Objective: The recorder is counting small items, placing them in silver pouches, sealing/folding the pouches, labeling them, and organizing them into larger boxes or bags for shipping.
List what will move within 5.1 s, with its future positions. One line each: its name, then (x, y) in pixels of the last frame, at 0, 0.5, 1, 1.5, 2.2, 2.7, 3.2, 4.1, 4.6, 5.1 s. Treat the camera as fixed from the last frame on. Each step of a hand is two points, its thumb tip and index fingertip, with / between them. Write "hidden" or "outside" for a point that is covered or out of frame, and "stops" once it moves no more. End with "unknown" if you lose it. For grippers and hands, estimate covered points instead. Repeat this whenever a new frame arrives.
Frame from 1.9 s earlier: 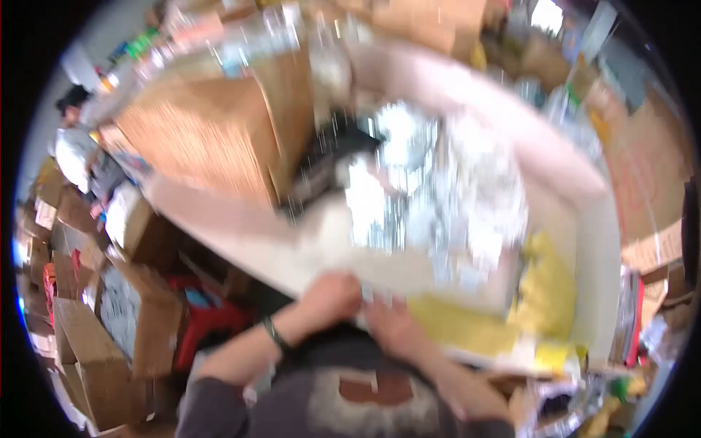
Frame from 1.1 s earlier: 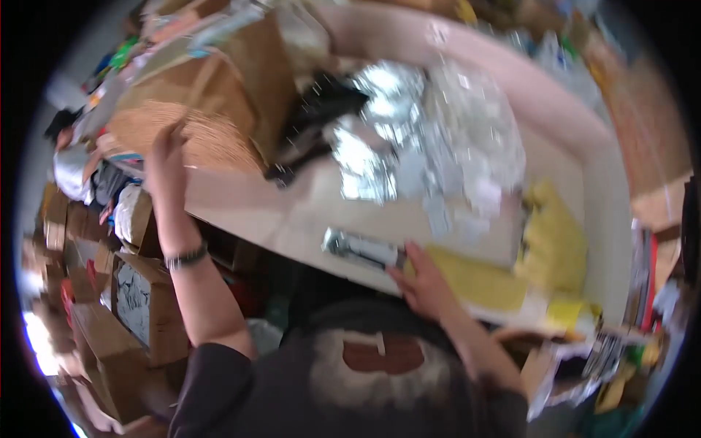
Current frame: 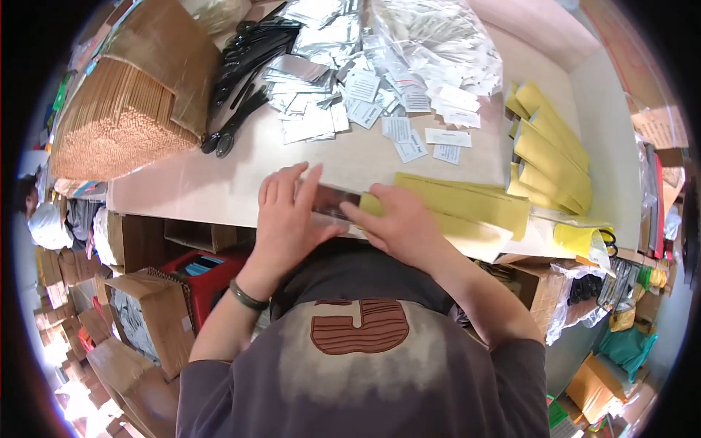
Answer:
metal scoop tray: (334, 201) (428, 193) (352, 203) (336, 201) (318, 209) (318, 209) (318, 209) (324, 201) (329, 205) (327, 196)
yellow paper envelope: (469, 199) (479, 211) (470, 212) (444, 205) stops
black plastic spoon: hidden hidden hidden hidden (246, 116) (253, 140) (262, 163) (320, 213) (313, 211) (313, 211)
small sachets and labels: hidden hidden hidden hidden (358, 85) (343, 119) (293, 79) (317, 197) (330, 205) (330, 205)
left hand: (336, 213)/(324, 171) (372, 256)/(387, 214) (316, 239)/(310, 196) (302, 206)/(299, 169) (243, 136)/(239, 119) (243, 161)/(242, 158) (255, 181)/(252, 177) (303, 212)/(301, 206) (138, 87)/(134, 90) (80, 99)/(78, 91)
right hand: (368, 234)/(360, 213) (426, 221)/(419, 179) (398, 196)/(410, 203) (446, 140)/(445, 132) (368, 95)/(370, 88) (359, 119)/(362, 111) (306, 87)/(305, 84) (357, 220)/(345, 203) (360, 233)/(347, 217) (374, 221)/(353, 209)

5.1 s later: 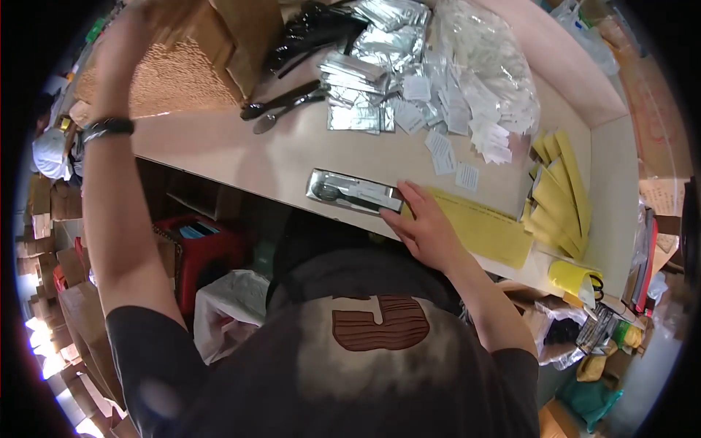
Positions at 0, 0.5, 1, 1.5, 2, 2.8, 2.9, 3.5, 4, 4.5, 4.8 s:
metal scoop tray: (359, 194) (361, 204) (359, 185) (381, 193) (415, 198) (361, 206) (355, 204) (353, 204) (353, 204) (350, 204) (346, 200)
yellow paper envelope: (473, 228) (471, 236) (456, 234) (511, 219) hidden hidden hidden hidden hidden hidden hidden
yellow paper envelope: hidden hidden hidden (444, 230) (490, 235) (462, 229) stops
wooden sticks: hidden (321, 192) (365, 175) hidden hidden hidden hidden hidden hidden hidden hidden
black plastic spoon: (345, 197) (345, 197) (362, 199) hidden hidden hidden hidden hidden hidden hidden hidden
black plastic spoon: (283, 112) (283, 112) (283, 112) (283, 112) (283, 112) (283, 112) (283, 112) (288, 117) (299, 117) (342, 211) (341, 204)
small sachets and labels: hidden hidden hidden hidden hidden hidden hidden (401, 131) (374, 160) (357, 201) (354, 197)
left hand: (145, 21)/(145, 14) (279, 189)/(281, 184) (360, 187)/(352, 163) (340, 207)/(332, 181) (367, 237)/(371, 208) (322, 206)/(329, 171) (307, 190)/(310, 161) (270, 152)/(271, 136) (284, 138)/(286, 131) (332, 199)/(334, 192) (204, 30)/(198, 30)
right hand: (397, 227)/(383, 211) (402, 235)/(383, 219) (385, 227)/(393, 203) (453, 201)/(456, 197) (417, 230)/(433, 222) (499, 168)/(498, 159) (483, 159)/(483, 152) (401, 129)/(400, 124) (371, 165)/(372, 150) (375, 229)/(365, 208) (376, 233)/(369, 213)

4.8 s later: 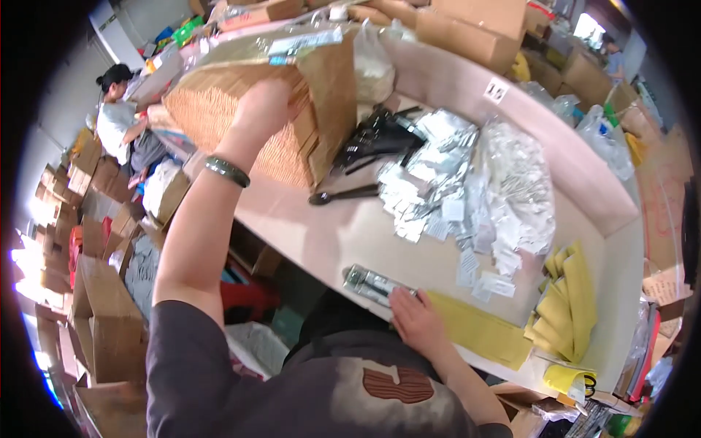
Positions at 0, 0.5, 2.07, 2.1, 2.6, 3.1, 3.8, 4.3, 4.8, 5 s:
metal scoop tray: (375, 287) (378, 289) (457, 313) (460, 323) (395, 302) (388, 300) (382, 299) (382, 299) (377, 294) (381, 290)
yellow paper envelope: hidden hidden (494, 331) (493, 333) (485, 331) (467, 324) stops
black plastic spoon: (342, 194) (342, 194) (342, 194) (342, 194) (342, 194) (342, 194) (355, 194) (354, 192) (360, 295) (371, 292)
small sachets and labels: hidden hidden hidden hidden hidden hidden (401, 186) (444, 202) (381, 294) (390, 292)
left hand: (292, 109)/(286, 106) (249, 117)/(253, 106) (397, 336)/(411, 307) (405, 342)/(425, 313) (359, 316)/(374, 281) (359, 287)/(375, 258) (336, 206)/(342, 195) (338, 203)/(338, 198) (360, 286)/(358, 282) (356, 230)/(353, 225)
right hand: (395, 319)/(392, 301) (401, 324)/(393, 307) (452, 339)/(463, 316) (440, 340)/(450, 315) (430, 311)/(436, 316) (494, 285)/(496, 278) (402, 200)/(405, 195) (449, 212)/(453, 211) (403, 308)/(402, 293) (392, 326)/(391, 306)

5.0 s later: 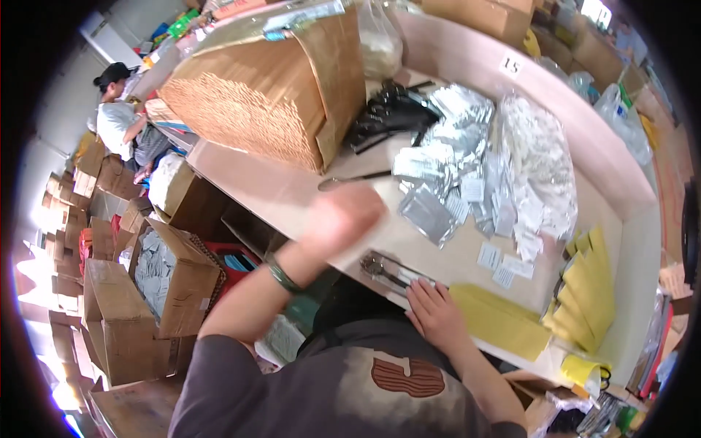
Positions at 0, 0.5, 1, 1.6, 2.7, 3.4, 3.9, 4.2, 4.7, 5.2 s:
metal scoop tray: (399, 275) (400, 274) (401, 272) (405, 265) (421, 289) (401, 279) stops
yellow paper envelope: hidden hidden hidden hidden (517, 323) (491, 314) stops
black plastic spoon: (355, 178) (355, 178) (355, 178) (355, 178) (355, 178) (355, 178) (358, 175) (367, 180) (408, 202) (423, 196)
small sachets and labels: hidden hidden hidden hidden hidden hidden hidden (484, 225) (490, 237) (434, 233)
left hand: (373, 213)/(370, 209) (243, 60)/(243, 54) (349, 256)/(347, 251) (421, 292)/(427, 259) (382, 300)/(395, 265) (369, 224)/(375, 203) (335, 206)/(338, 191) (355, 191)/(357, 181) (395, 207)/(396, 191) (415, 212)/(408, 201)
right hand: (411, 314)/(410, 293) (422, 317)/(421, 294) (430, 314)/(420, 297) (429, 309)/(439, 288) (457, 298)/(463, 306) (471, 212)/(473, 206) (475, 209)/(479, 203) (492, 221)/(494, 216) (497, 232)/(498, 231) (440, 235)/(443, 229)

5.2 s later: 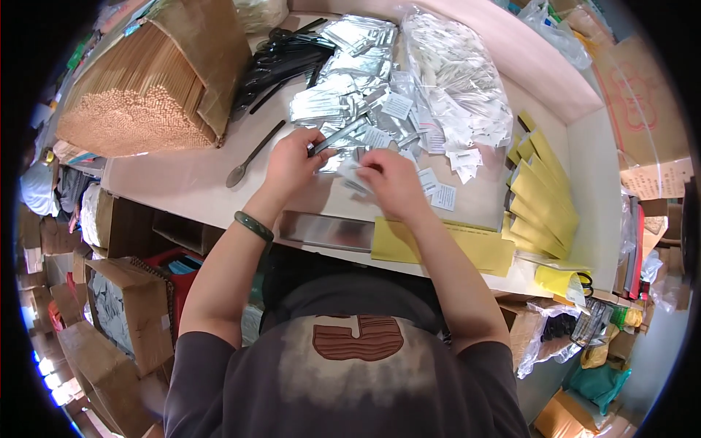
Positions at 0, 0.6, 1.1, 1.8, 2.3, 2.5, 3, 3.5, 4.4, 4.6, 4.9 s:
metal scoop tray: (330, 231) (330, 231) (333, 237) (345, 232) (340, 237) (335, 223) (338, 234) (421, 242) (337, 235) (314, 227) (314, 227)
yellow paper envelope: (440, 247) (440, 247) (440, 247) (440, 247) (458, 255) (435, 259) (447, 257) hidden hidden hidden hidden
yellow paper envelope: hidden hidden hidden hidden hidden hidden hidden (472, 253) (442, 245) (448, 244) (435, 246)
wooden sticks: hidden hidden hidden hidden (302, 225) (334, 220) hidden hidden hidden hidden hidden
black plastic spoon: (334, 138) (264, 157) (329, 243) (333, 241) (333, 241) (334, 237) hidden hidden hidden hidden hidden
small sachets and labels: (355, 173) (339, 167) (337, 230) (355, 235) (355, 235) (342, 232) hidden hidden hidden hidden hidden
left hand: (330, 157)/(320, 148) (267, 177)/(265, 185) (323, 232)/(319, 227) (155, 41)/(150, 38) (254, 228)/(255, 224) (316, 220)/(301, 208) (341, 244)/(341, 205) (380, 283)/(394, 239) (339, 264)/(355, 215) (401, 265)/(419, 219) (393, 266)/(406, 227)
right hand: (363, 174)/(366, 167) (352, 183)/(345, 171) (361, 246)/(351, 229) (379, 261)/(365, 245) (381, 264)/(368, 251) (361, 260)/(359, 238) (368, 260)/(367, 240) (411, 271)/(406, 227) (383, 229)/(388, 227) (462, 173)/(460, 155) (445, 164)/(448, 160)

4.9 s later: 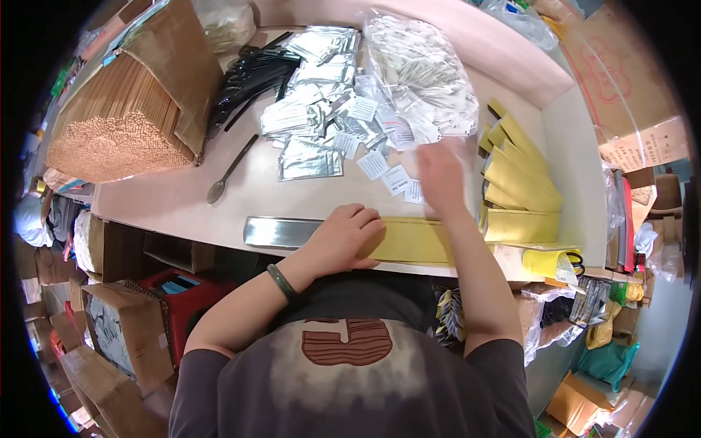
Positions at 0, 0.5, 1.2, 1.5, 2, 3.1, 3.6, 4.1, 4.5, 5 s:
metal scoop tray: (294, 232) (294, 232) (294, 232) (307, 233) (308, 218) (305, 221) (320, 229) (298, 216) (301, 202) (369, 210)
yellow paper envelope: hidden hidden hidden hidden hidden hidden hidden (414, 247) (414, 247) (446, 235)
pile of filled yellow envelopes: (519, 181) (519, 181) (519, 181) (519, 181) (519, 181) (519, 181) (519, 181) (518, 185) (521, 145) (509, 136)
black plastic spoon: (231, 170) (235, 164) (264, 173) (293, 241) (290, 229) (308, 235) hidden hidden hidden hidden
small sachets and labels: hidden (372, 166) (282, 233) (296, 227) (303, 220) hidden hidden hidden hidden hidden
left hand: (374, 265)/(382, 225) (235, 206)/(230, 188) (245, 187)/(245, 178) (281, 238)/(280, 233) (135, 106)/(136, 107) (288, 222)/(283, 212) (318, 245)/(311, 203) (285, 251)/(265, 234) (310, 261)/(301, 244) (343, 267)/(338, 245)
right hand: (415, 159)/(418, 155) (368, 168)/(373, 164) (292, 229)/(291, 221) (324, 244)/(313, 227) (325, 263)/(314, 240) (343, 256)/(332, 235) (346, 256)/(338, 232) (518, 212)/(530, 163) (521, 164)/(531, 130) (383, 258)/(393, 240)

